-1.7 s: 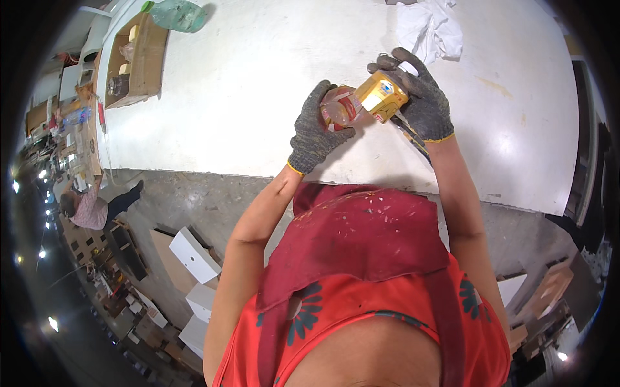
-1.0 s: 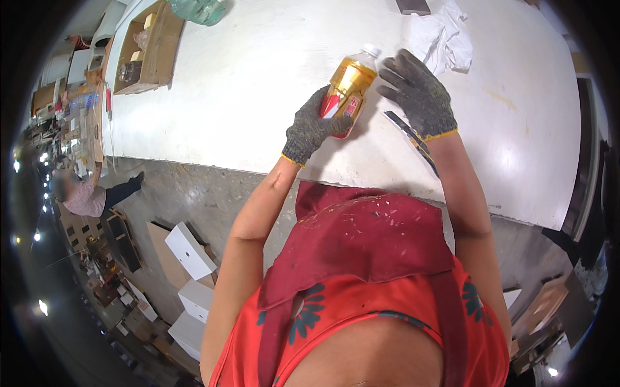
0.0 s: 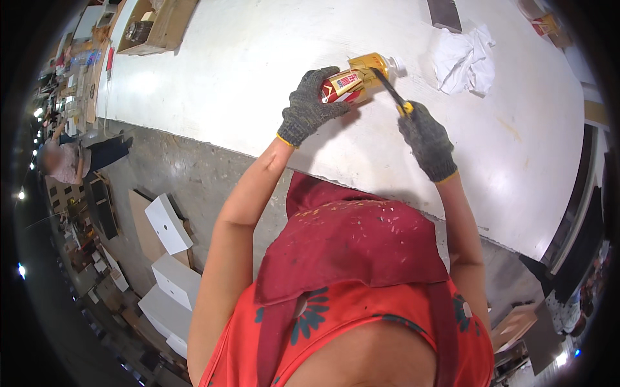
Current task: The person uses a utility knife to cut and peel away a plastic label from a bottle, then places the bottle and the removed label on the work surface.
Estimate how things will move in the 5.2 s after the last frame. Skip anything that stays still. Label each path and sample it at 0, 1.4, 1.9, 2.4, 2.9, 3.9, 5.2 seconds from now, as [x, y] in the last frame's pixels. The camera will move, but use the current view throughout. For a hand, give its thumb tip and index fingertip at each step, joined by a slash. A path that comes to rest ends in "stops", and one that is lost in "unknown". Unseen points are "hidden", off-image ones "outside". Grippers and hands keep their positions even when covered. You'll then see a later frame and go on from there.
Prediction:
yellow-labeled top half of plastic bottle: [373, 69] [367, 57] stops
red-labeled bottom half of plastic bottle: [341, 87] [336, 89] [287, 80] [311, 90] [356, 121] [354, 139] [304, 90]
yellow and black utility knife: [399, 102] [361, 83] [396, 129] [425, 142] [430, 148] stops
white bottle cap: [398, 65] [371, 47] stops
left hand: [352, 108]/[335, 73] [340, 88]/[332, 73] [254, 79]/[279, 61] [280, 80]/[299, 67] [317, 97]/[350, 93] [337, 118]/[352, 116] [271, 87]/[314, 73]
right hand: [399, 122]/[404, 110] [367, 99]/[371, 92] [396, 140]/[398, 141] [427, 156]/[437, 143] [392, 101]/[386, 93] [377, 122]/[361, 100] [452, 136]/[450, 123]

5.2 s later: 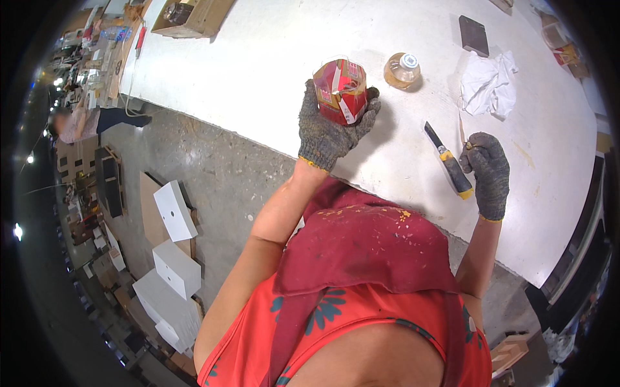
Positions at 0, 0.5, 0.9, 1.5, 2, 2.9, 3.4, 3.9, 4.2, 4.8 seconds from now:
yellow-labeled top half of plastic bottle: [402, 71] [402, 71] [402, 71] [402, 71] [402, 71] [347, 37] [302, 84] [303, 88] [301, 88] [523, 185]
red-labeled bottom half of plastic bottle: [340, 92] [383, 118] [377, 134] stops
crumpled white cloth: [487, 85] [487, 85] [487, 85] [487, 85] [487, 85] [487, 85] [487, 85] [397, 65] [456, 95] [497, 140]
white bottle cap: [409, 61] [409, 61] [409, 61] [409, 61] [409, 61] [330, 15] [280, 74] [281, 80] [278, 79] [566, 179]
thin plastic label strip: [462, 131] [433, 60] [384, 73] [402, 85] [458, 125] [477, 138] [501, 128] [510, 149] [516, 165] [525, 202]
left hand: [309, 85]/[350, 78] [354, 104]/[378, 101] [356, 117]/[373, 114] [357, 115]/[363, 97] [337, 99]/[338, 82] [319, 29]/[338, 27] [293, 81]/[293, 74] [295, 91]/[296, 81] [292, 91]/[294, 80] [464, 176]/[465, 116]
right hand: [472, 153]/[471, 140] [405, 113]/[409, 91] [401, 118]/[391, 107] [397, 124]/[397, 112] [471, 145]/[468, 135] [501, 171]/[496, 149] [508, 128]/[517, 120] [382, 70]/[386, 61] [447, 103]/[451, 93] [544, 220]/[550, 194]

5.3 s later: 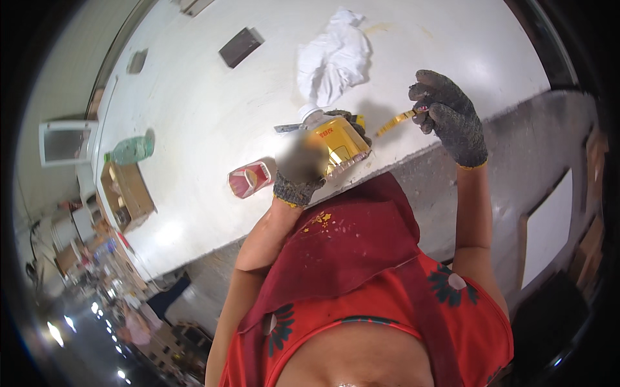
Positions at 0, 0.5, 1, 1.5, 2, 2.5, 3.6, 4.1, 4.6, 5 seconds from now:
yellow-labeled top half of plastic bottle: [335, 142] [357, 211] [331, 213] [321, 221] [312, 214] [319, 219] stops
white bottle cap: [309, 112] [349, 178] [332, 205] [322, 204] [318, 202] [330, 220] [326, 217] [333, 213] [336, 227] [337, 214]
thin plastic label strip: [395, 123] [403, 175] hidden hidden hidden hidden hidden hidden hidden hidden
left hand: [342, 146]/[350, 123] [353, 213]/[374, 175] [348, 224]/[348, 177] [334, 240]/[346, 191] [329, 230]/[327, 178] [327, 229]/[330, 181] [324, 226]/[329, 183] [327, 228]/[333, 183] [330, 235]/[343, 182] [327, 234]/[341, 187]
right hand: [431, 107]/[418, 78] [413, 181]/[409, 148] [332, 204]/[345, 186] [323, 197]/[328, 185] [334, 203]/[327, 178] [346, 218]/[331, 191] [334, 220]/[335, 195] [338, 214]/[346, 188] [349, 224]/[333, 206] [342, 220]/[348, 187]

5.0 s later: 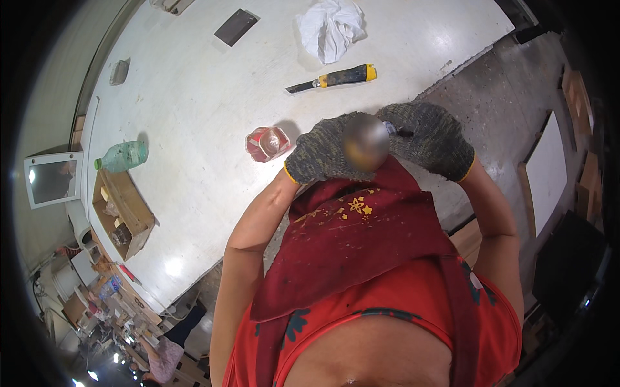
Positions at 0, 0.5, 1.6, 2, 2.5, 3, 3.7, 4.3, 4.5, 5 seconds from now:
yellow-labeled top half of plastic bottle: [365, 145] [349, 145] [327, 149] [375, 165] [372, 186] [369, 183] [370, 178] [372, 173] [377, 174] [351, 147]
white bottle cap: [388, 129] [432, 108] hidden hidden [420, 212] [411, 213] [406, 205] hidden hidden hidden
thin plastic label strip: hidden hidden [351, 133] [403, 162] [396, 195] [394, 193] [395, 187] [397, 179] [399, 178] [379, 140]
left hand: [370, 175]/[371, 124] [356, 179]/[354, 120] [341, 174]/[327, 126] [375, 188]/[381, 148] [367, 213]/[382, 181] [364, 209]/[374, 173] [365, 204]/[374, 167] [368, 201]/[381, 167] [373, 201]/[380, 165] [361, 171]/[359, 131]
right hand: [387, 148]/[382, 116] [445, 121]/[419, 88] [409, 196]/[406, 181] [386, 211]/[381, 201] [418, 218]/[419, 204] [415, 221]/[410, 206] [409, 210]/[409, 203] [413, 180]/[424, 163] [406, 164]/[418, 143] [418, 118]/[418, 89]

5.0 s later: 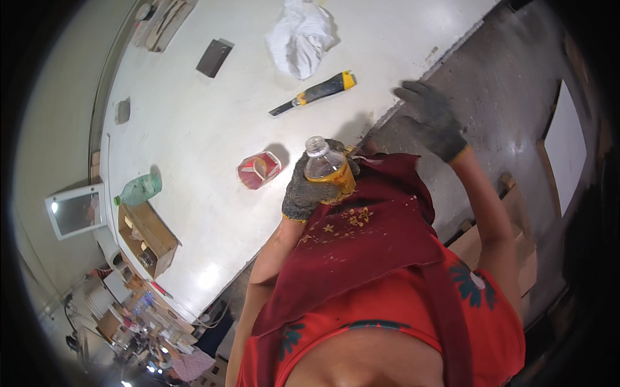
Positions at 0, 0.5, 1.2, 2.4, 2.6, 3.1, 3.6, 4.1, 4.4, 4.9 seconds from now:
yellow-labeled top half of plastic bottle: [328, 167] [300, 207] [315, 89] [348, 7] [350, 5] [326, 1] [342, 11] [345, 14] [344, 9] [350, 60]
yellow and black utility knife: [315, 93] [320, 97] [409, 33] [435, 25] [430, 24] outside hidden hidden hidden hidden
thin plastic label strip: [356, 156] [347, 120] [329, 67] outside outside outside outside [335, 0] outside [332, 39]
left hand: [338, 192]/[338, 148] [305, 222]/[310, 183] [306, 101]/[309, 67] [355, 7]/[335, 4] [361, 5]/[343, 2] outside [365, 9]/[331, 1] [364, 10]/[332, 6] [362, 6]/[330, 4] outside
right hand: [405, 119]/[398, 89] [322, 103]/[319, 89] [410, 25]/[395, 35] [457, 40]/[419, 34] [452, 35]/[416, 35] outside unknown

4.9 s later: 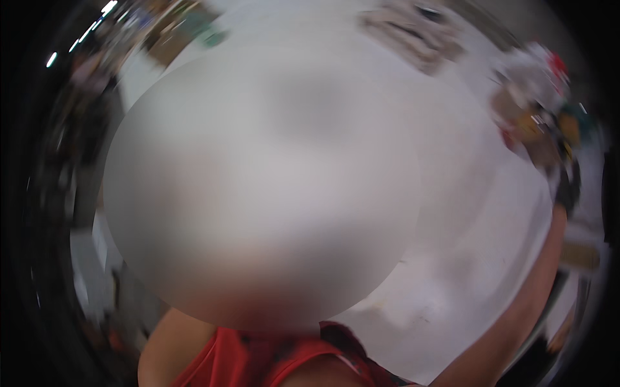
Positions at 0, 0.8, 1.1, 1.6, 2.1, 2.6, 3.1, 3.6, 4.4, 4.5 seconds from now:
yellow-labeled top half of plastic bottle: [266, 279] [176, 268] [152, 245] [138, 229] [200, 294] outside outside outside outside outside
red-labeled bottom half of plastic bottle: [182, 182] [182, 182] [182, 182] [179, 171] [257, 334] outside outside outside outside outside
crumpled white cloth: [308, 222] [304, 223] [287, 250] [293, 261] [293, 261] [293, 261] hidden hidden hidden hidden
thin plastic label strip: [299, 262] [189, 251] [161, 228] [149, 219] [250, 372] outside outside hidden hidden hidden
left hand: [340, 311]/[365, 270] [175, 283]/[181, 252] [154, 260]/[153, 228] [126, 236]/[140, 210] [208, 294]/[220, 295] outside outside outside outside outside
right hand: [550, 140]/[558, 136] [293, 219]/[314, 191] [281, 247]/[295, 221] [182, 183]/[193, 165] [252, 323]/[275, 324] outside outside outside outside outside

